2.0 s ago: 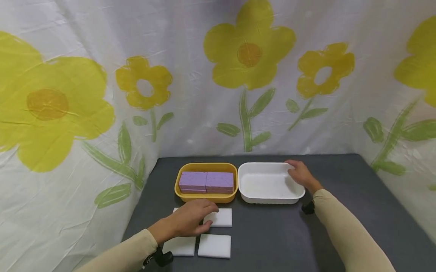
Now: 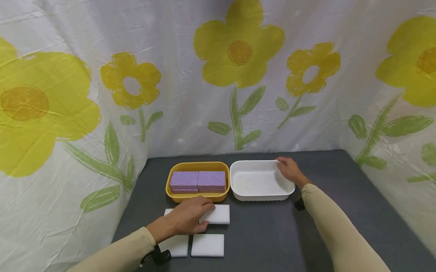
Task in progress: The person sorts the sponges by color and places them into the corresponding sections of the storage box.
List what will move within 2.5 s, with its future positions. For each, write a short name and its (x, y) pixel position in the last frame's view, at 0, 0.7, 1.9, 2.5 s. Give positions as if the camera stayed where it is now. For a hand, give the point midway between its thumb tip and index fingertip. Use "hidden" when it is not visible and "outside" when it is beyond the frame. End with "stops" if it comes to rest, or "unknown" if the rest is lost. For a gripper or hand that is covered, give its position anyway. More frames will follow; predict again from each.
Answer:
white sponge: (216, 215) (224, 200) (253, 181) hidden
left hand: (208, 215) (215, 201) (245, 182) unknown

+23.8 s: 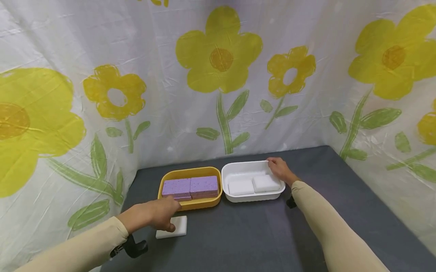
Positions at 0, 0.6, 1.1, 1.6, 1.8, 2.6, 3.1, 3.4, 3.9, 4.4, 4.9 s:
white sponge: (173, 227) (175, 226) (176, 225) (177, 226) (177, 226) (178, 226) (184, 224) (190, 216) (203, 200) (214, 191) (228, 187)
left hand: (173, 224) (171, 227) (170, 227) (171, 228) (170, 229) (170, 228) (176, 227) (181, 218) (193, 201) (207, 192) (221, 188)

